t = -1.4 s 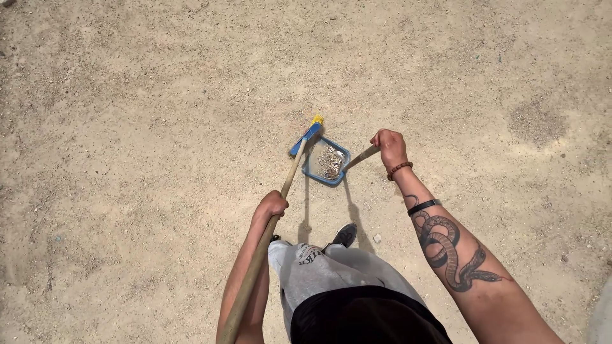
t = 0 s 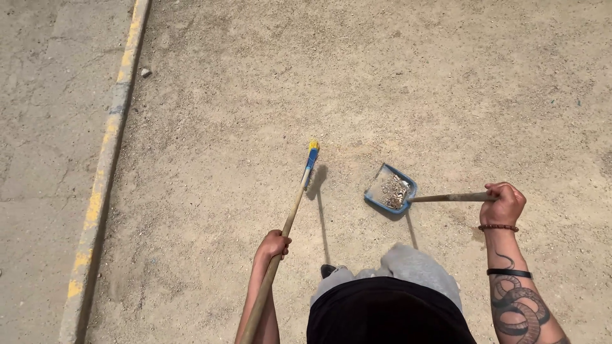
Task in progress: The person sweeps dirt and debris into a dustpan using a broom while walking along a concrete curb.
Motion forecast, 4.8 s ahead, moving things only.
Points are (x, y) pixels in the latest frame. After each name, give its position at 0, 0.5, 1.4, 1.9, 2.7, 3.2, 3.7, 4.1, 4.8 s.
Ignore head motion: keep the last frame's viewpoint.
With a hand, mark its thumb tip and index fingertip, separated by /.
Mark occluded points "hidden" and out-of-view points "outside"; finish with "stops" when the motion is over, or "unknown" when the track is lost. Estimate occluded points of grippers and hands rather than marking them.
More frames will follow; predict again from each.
wooden-handled broom with blue and yellow head: (289, 225) (290, 130) outside outside outside outside outside outside outside
blue dustpan with long wooden handle: (392, 190) (364, 103) outside outside outside outside outside outside outside
left hand: (288, 241)/(289, 242) (289, 143)/(288, 145) outside outside outside outside outside outside outside
right hand: (494, 190)/(492, 193) (469, 99)/(468, 100) outside outside outside outside outside outside outside

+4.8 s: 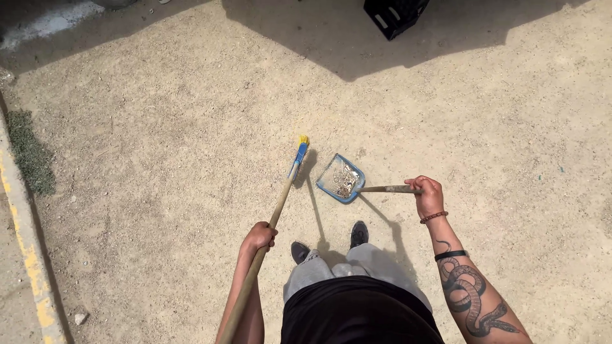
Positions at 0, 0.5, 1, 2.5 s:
wooden-handled broom with blue and yellow head: (275, 216) (313, 204) (406, 178) (492, 104)
blue dustpan with long wooden handle: (342, 180) (378, 187) (497, 162) (570, 50)
left hand: (275, 232)/(274, 234) (310, 219)/(308, 223) (405, 193)/(400, 197) (498, 116)/(497, 123)
right hand: (417, 180)/(419, 191) (484, 213)/(482, 221) (607, 196)/(607, 205) (603, 26)/(608, 33)

